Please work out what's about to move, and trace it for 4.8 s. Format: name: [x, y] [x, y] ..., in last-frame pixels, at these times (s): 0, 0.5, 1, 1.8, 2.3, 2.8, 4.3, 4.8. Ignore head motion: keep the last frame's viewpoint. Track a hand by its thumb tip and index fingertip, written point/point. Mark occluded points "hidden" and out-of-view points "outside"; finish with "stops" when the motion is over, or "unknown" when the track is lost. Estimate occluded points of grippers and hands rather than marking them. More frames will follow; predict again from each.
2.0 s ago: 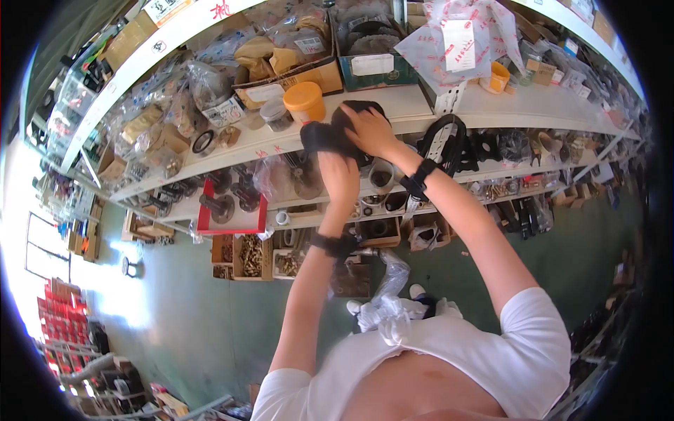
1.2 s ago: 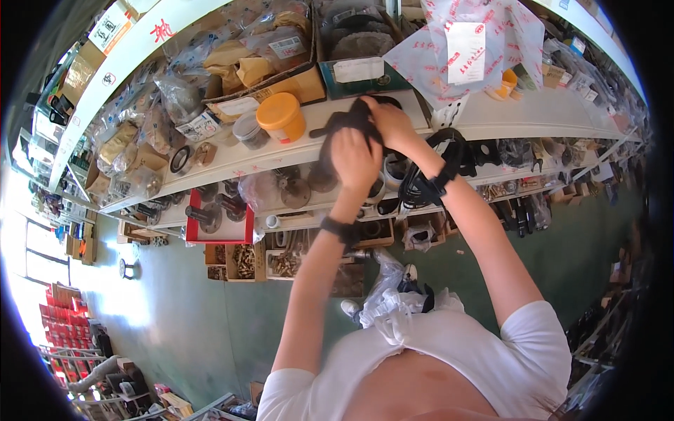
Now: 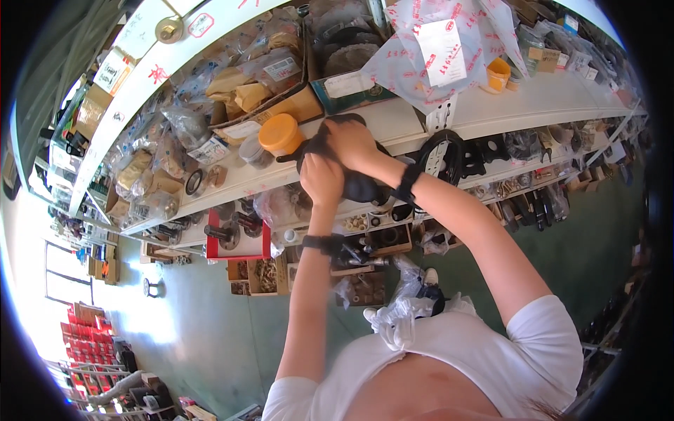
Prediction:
black cloth: [335, 158] [329, 157] [319, 156] [300, 147] [298, 157] [292, 145] [292, 153] [311, 190]
left hand: [327, 161]/[319, 153] [341, 168]/[324, 153] [323, 171]/[306, 154] [280, 135]/[273, 137] [282, 120]/[274, 122] [276, 140]/[266, 140] [289, 157]/[274, 151] [309, 226]/[302, 221]
right hand: [331, 142]/[328, 125] [337, 155]/[329, 133] [326, 147]/[307, 118] [292, 142]/[288, 125] [291, 137]/[289, 113] [286, 140]/[283, 120] [284, 140]/[287, 126] [291, 233]/[282, 217]

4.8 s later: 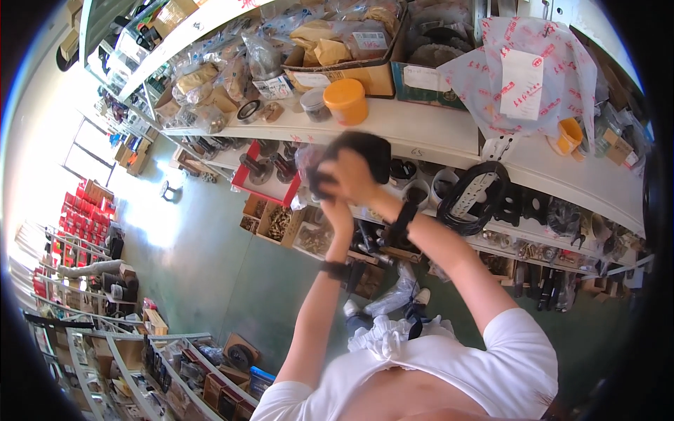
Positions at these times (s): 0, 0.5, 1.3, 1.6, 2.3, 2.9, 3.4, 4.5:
black cloth: [356, 160] [294, 281] [229, 335] [208, 306] [168, 253] [157, 209] [156, 160] [172, 122]
left hand: [339, 193]/[335, 185] [281, 275]/[281, 260] [232, 333]/[227, 332] [204, 314]/[206, 312] [156, 264]/[159, 259] [149, 215]/[153, 210] [154, 165]/[148, 158] [177, 120]/[179, 112]
right hand: [320, 189]/[319, 171] [290, 308]/[279, 294] [233, 339]/[210, 336] [209, 308]/[188, 301] [171, 245]/[162, 239] [163, 203]/[155, 196] [158, 159]/[154, 149] [170, 127]/[163, 118]

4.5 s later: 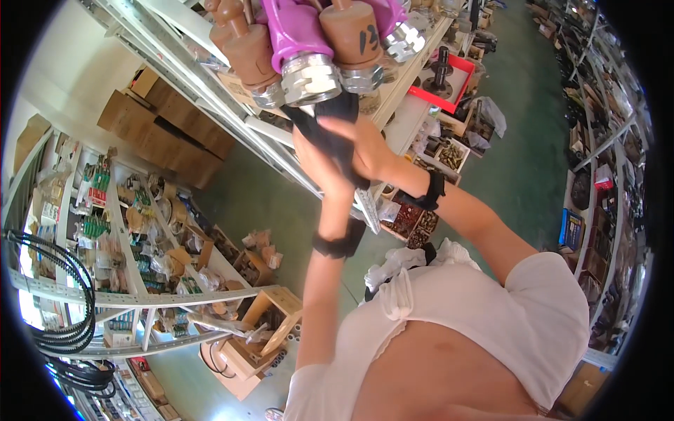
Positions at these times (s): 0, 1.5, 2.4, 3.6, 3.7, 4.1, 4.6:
black cloth: [333, 126] [368, 131] [360, 143] [374, 177] [382, 194] [384, 220] [319, 306]
left hand: [324, 129]/[307, 116] [365, 144]/[350, 124] [362, 168]/[357, 150] [393, 221]/[397, 205] [396, 239]/[400, 222] [347, 253]/[343, 237] [300, 336]/[289, 333]
right hand: [336, 143]/[318, 120] [380, 140]/[375, 112] [371, 145]/[358, 132] [366, 156]/[353, 146] [376, 169]/[364, 159] [393, 212]/[381, 195] [348, 286]/[326, 282]

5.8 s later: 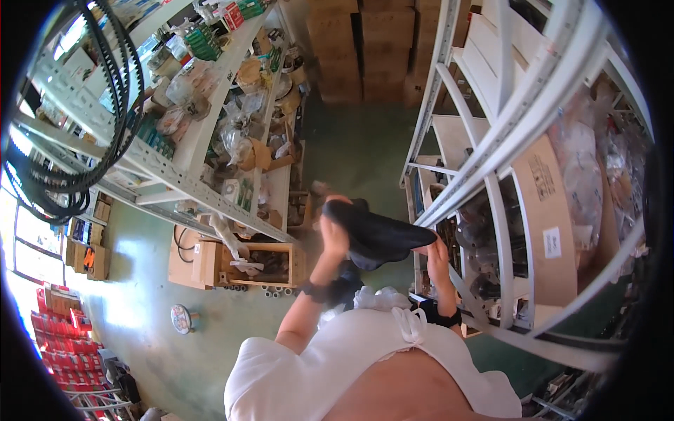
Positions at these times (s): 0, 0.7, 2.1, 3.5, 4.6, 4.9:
black cloth: [377, 234] [325, 146] [228, 91] [236, 84] stops
left hand: [337, 209]/[345, 205] [292, 148]/[300, 150] [245, 88]/[226, 82] [240, 84]/[222, 83] stops
right hand: [427, 239]/[417, 232] [359, 136]/[357, 121] [213, 94]/[202, 94] [222, 84]/[210, 91] [224, 80]/[212, 88] [215, 88]/[208, 92]

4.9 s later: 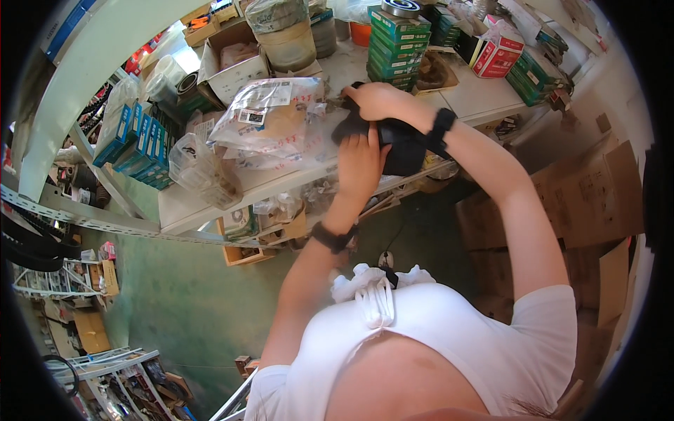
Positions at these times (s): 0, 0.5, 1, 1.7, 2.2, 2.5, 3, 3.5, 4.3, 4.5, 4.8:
black cloth: [383, 135] [369, 148] [369, 144] [390, 143] [361, 167] [363, 156] [360, 157] [357, 164] [330, 184] [334, 181] [336, 185]
clear plastic container: [205, 172] [205, 172] [205, 172] [205, 172] [205, 172] [205, 172] [196, 169] [144, 218] [153, 189] stops
left hand: [386, 149]/[372, 126] [355, 166]/[363, 142] [363, 155]/[368, 134] [381, 169]/[390, 142] [298, 221]/[290, 203] [302, 213]/[296, 201] [229, 177]/[180, 188] [172, 216]/[146, 225] [240, 181]/[216, 165] [258, 166]/[238, 151] [271, 166]/[250, 157]
right hand: [358, 111]/[351, 99] [382, 138]/[367, 126] [381, 145]/[372, 128] [403, 139]/[397, 123] [349, 161]/[342, 147] [342, 162]/[336, 147] [336, 165]/[333, 150] [336, 164]/[332, 150] [318, 186]/[305, 170] [320, 185]/[308, 168] [336, 184]/[322, 168]

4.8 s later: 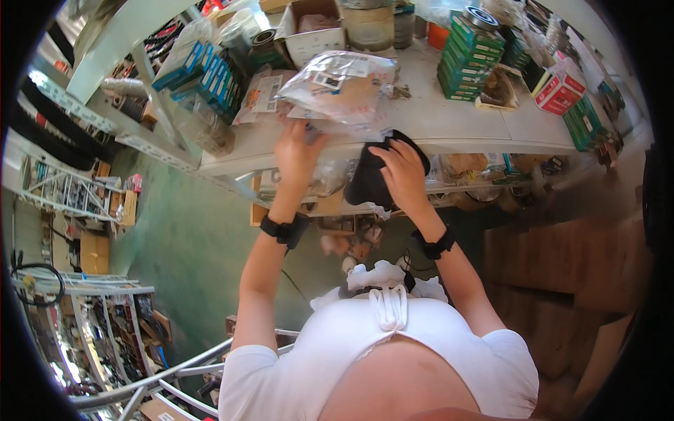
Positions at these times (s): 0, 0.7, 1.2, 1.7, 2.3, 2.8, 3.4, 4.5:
black cloth: [383, 171] [353, 176] [307, 156] [307, 164] [270, 163] [298, 158] [362, 184] [519, 162]
clear plastic parts bags with red and blue print: [340, 92] [357, 95] stops
left hand: [327, 136]/[308, 122] [341, 172]/[326, 149] [310, 189]/[302, 178] [301, 188]/[296, 187] [283, 197]/[261, 183] [307, 195]/[289, 181] [348, 196]/[348, 188] [502, 185]/[501, 179]
right hand: [383, 170]/[375, 151] [361, 179]/[347, 158] [300, 163]/[311, 128] [304, 151]/[305, 128] [266, 166]/[267, 135] [280, 167]/[271, 141] [339, 179]/[327, 161] [525, 157]/[530, 139]

